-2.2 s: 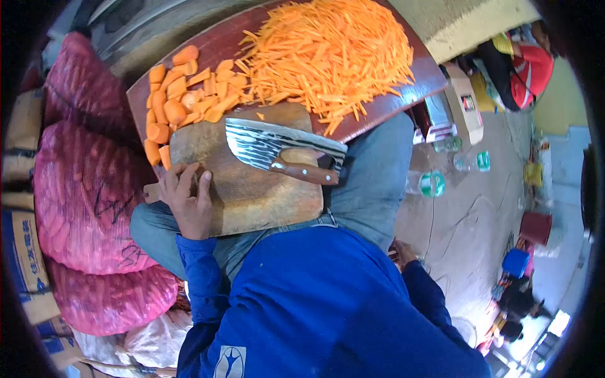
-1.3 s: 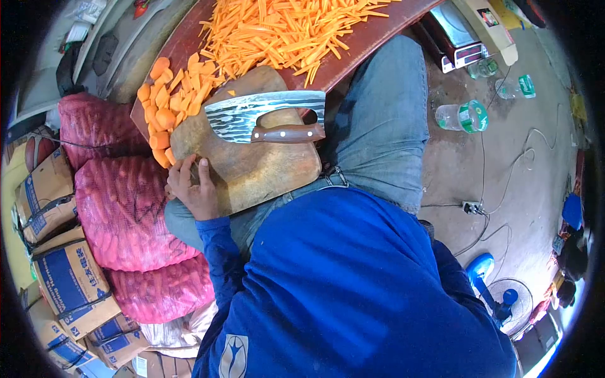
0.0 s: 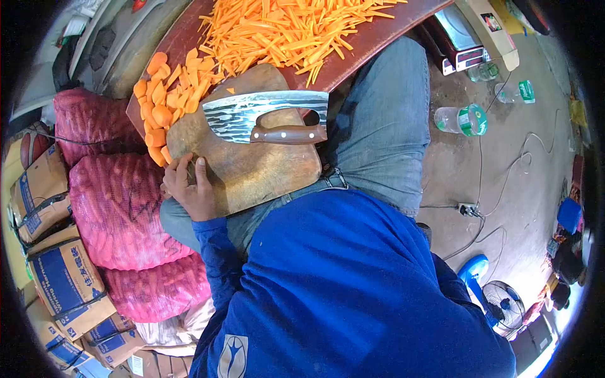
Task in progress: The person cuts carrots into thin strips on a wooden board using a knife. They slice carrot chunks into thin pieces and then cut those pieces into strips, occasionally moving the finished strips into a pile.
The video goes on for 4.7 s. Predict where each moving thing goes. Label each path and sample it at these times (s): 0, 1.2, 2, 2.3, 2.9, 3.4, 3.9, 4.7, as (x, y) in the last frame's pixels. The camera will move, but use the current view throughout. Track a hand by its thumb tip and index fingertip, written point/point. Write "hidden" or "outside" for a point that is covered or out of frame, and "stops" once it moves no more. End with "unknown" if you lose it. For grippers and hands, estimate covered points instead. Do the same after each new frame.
cleaver with wooden handle: (260, 115) (253, 113) (256, 113) (256, 111) (252, 104) (252, 123) (254, 95) (256, 146)
carrot slice: hidden hidden hidden (135, 108) (162, 167) (167, 167) (171, 173) (191, 168)
left hand: (201, 159)/(191, 155) (196, 105)/(187, 99) (202, 85)/(196, 87) (169, 90)/(169, 88) (206, 150)/(193, 137) (214, 150)/(201, 136) (224, 152)/(208, 148) (243, 163)/(232, 149)
right hand: (414, 200)/(403, 208) (285, 148)/(261, 129) (291, 149)/(256, 128) (291, 148)/(257, 128) (278, 133)/(261, 101) (267, 149)/(249, 120) (277, 109)/(265, 84) (277, 175)/(261, 143)

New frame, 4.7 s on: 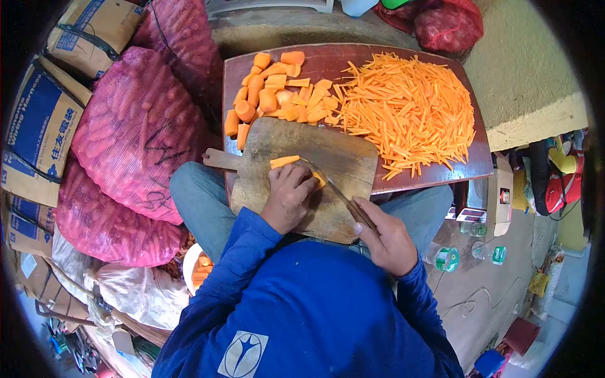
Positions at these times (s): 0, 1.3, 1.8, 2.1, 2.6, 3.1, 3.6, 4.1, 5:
cleaver with wooden handle: (337, 194) (324, 191) (329, 204) (329, 204) (320, 197) (327, 181) (327, 210) (368, 144) (313, 191)
carrot slice: (318, 179) (308, 172) (309, 183) (304, 175) (306, 179) (325, 172) (325, 172) hidden hidden
tapered carrot slice: (284, 162) (284, 162) (284, 162) (284, 162) (284, 162) (284, 156) (284, 160) (298, 178) (297, 174)
left hand: (311, 196)/(317, 181) (305, 198)/(312, 181) (306, 196)/(308, 183) (304, 196)/(307, 183) (306, 195)/(308, 183) (285, 171)/(284, 160) (283, 172)/(280, 166) (293, 196)/(296, 186) (298, 203)/(306, 186)
right hand: (357, 226)/(358, 199) (339, 226)/(339, 200) (342, 235)/(341, 211) (341, 234)/(340, 209) (335, 228)/(335, 204) (343, 220)/(343, 190) (347, 241)/(344, 218) (382, 174)/(384, 157) (328, 220)/(327, 195)

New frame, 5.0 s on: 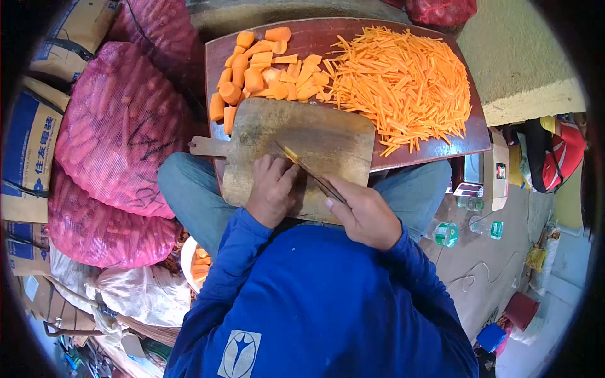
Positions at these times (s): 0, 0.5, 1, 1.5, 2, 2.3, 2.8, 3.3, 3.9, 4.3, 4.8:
cleaver with wooden handle: (310, 173) (296, 163) (304, 176) (301, 176) (302, 178) (310, 165) (304, 177) (323, 190) (314, 184) (311, 174) (357, 128)
tapered carrot slice: (291, 156) (286, 152) (293, 160) (291, 160) (292, 162) (299, 160) (299, 160) (308, 159) (302, 153) (302, 154) hidden
left hand: (294, 186)/(301, 167) (294, 185)/(297, 166) (292, 185)/(294, 167) (291, 188)/(294, 171) (291, 187)/(292, 170) (289, 178)/(288, 168) (281, 163)/(279, 141) (312, 165)/(308, 130) (295, 137)/(293, 121) (272, 139)/(267, 132) (279, 151)/(274, 143)
right hand: (328, 203)/(325, 177) (315, 197)/(312, 166) (322, 210)/(321, 182) (316, 207)/(315, 180) (321, 211)/(318, 186) (328, 199)/(327, 171) (328, 217)/(325, 187) (334, 221)/(326, 194) (328, 218)/(326, 191) (333, 204)/(333, 181) (373, 161)/(376, 138)

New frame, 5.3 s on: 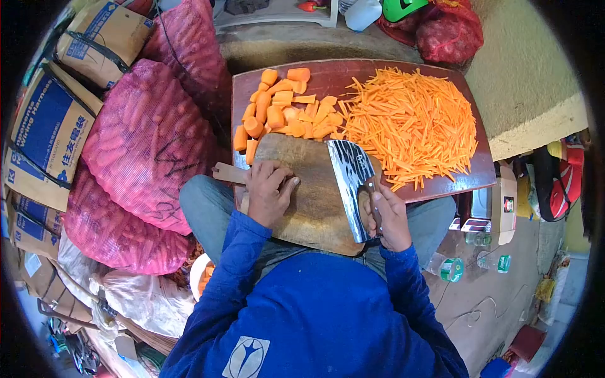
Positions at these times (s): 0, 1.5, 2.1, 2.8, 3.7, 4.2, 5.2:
cleaver with wooden handle: (354, 187) (353, 186) (354, 187) (339, 202) (325, 194) (321, 195) (319, 198)
carrot slice: (283, 97) (285, 91) (319, 177) (319, 188) (317, 182) stops
left hand: (295, 182)/(289, 176) (287, 100)/(286, 98) (321, 195)/(324, 188) (319, 202)/(314, 185) (310, 201)/(314, 183) (308, 202)/(313, 184) (305, 206)/(310, 189)
right hand: (376, 192)/(365, 186) (376, 192)/(365, 190) (376, 191)/(364, 190) (350, 231)/(349, 207) (335, 222)/(337, 197) (333, 224)/(334, 200) (331, 228)/(333, 206)

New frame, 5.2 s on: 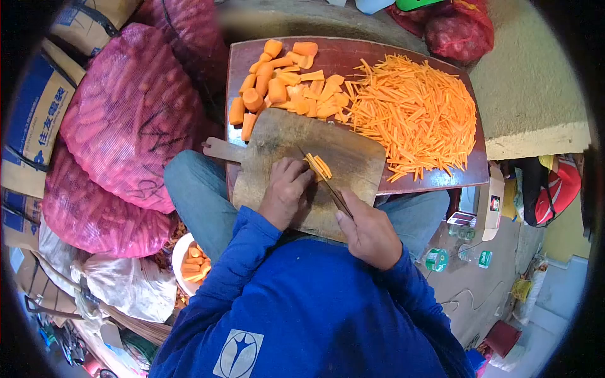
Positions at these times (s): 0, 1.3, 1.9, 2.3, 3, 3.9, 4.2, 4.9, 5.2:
cleaver with wooden handle: (326, 183) (326, 182) (316, 182) (323, 185) (319, 177) (431, 129) (355, 172) stops
left hand: (306, 190)/(314, 172) (302, 190)/(309, 171) (303, 190)/(307, 173) (306, 187)/(308, 174) (304, 175)/(302, 171) (302, 171)/(301, 167) (307, 158)/(306, 147) (311, 83)/(315, 73) (310, 73)/(317, 65)
right hand: (338, 217)/(340, 193) (336, 214)/(338, 190) (328, 213)/(331, 192) (329, 208)/(332, 189) (334, 211)/(330, 188) (433, 155)/(437, 140) (375, 180)/(361, 171) (373, 181)/(365, 184) (374, 181)/(366, 185)

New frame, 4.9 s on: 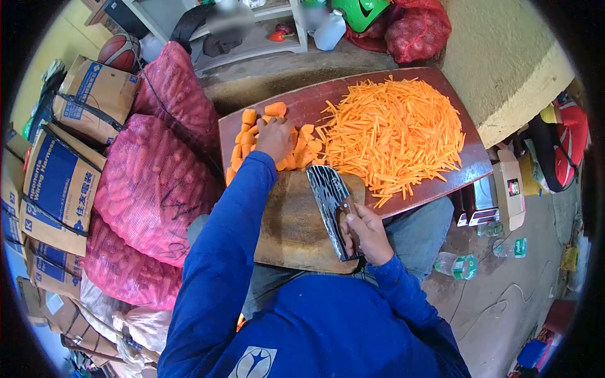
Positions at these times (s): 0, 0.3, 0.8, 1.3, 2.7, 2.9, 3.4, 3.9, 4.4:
cleaver with wooden handle: (333, 208) (333, 207) (317, 215) (327, 236) (310, 230) (313, 235) (307, 230) stops
narrow carrot slice: (286, 125) (286, 126) (302, 229) (301, 230) (303, 218) (304, 220) (303, 217) (299, 215) (303, 219)
left hand: (287, 138)/(289, 129) (282, 132)/(285, 122) (298, 232)/(296, 222) (300, 242)/(301, 225) (298, 239)/(305, 220) (300, 240)/(305, 223) stops
right hand: (348, 213)/(344, 217) (349, 213)/(344, 218) (333, 230)/(330, 220) (331, 256)/(329, 231) (325, 260)/(325, 239) (329, 264)/(329, 242) (323, 258)/(324, 238) (318, 255)/(318, 233) (316, 253)/(315, 231)

